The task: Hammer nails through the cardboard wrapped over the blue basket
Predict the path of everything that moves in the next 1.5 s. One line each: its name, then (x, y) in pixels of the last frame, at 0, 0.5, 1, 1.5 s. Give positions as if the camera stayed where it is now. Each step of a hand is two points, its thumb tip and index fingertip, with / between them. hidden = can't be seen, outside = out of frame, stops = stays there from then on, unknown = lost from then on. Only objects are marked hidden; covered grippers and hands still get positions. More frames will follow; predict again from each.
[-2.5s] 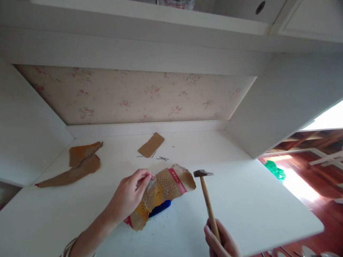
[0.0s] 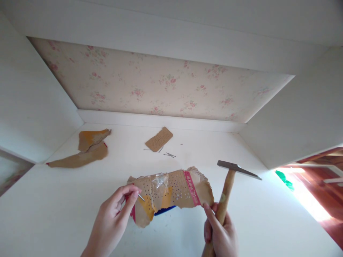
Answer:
perforated cardboard with red tape: (169, 192) (170, 193) (174, 191) (176, 191)
thin steel nail: (141, 196) (149, 193) (175, 186) (178, 186)
left hand: (137, 194)/(137, 192) (146, 192)/(146, 191) (173, 186)/(177, 187) (176, 186)/(180, 185)

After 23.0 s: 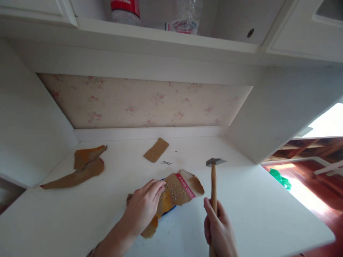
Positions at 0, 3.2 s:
thin steel nail: (165, 187) (170, 192)
left hand: (162, 188)/(167, 186) (170, 192)/(174, 194)

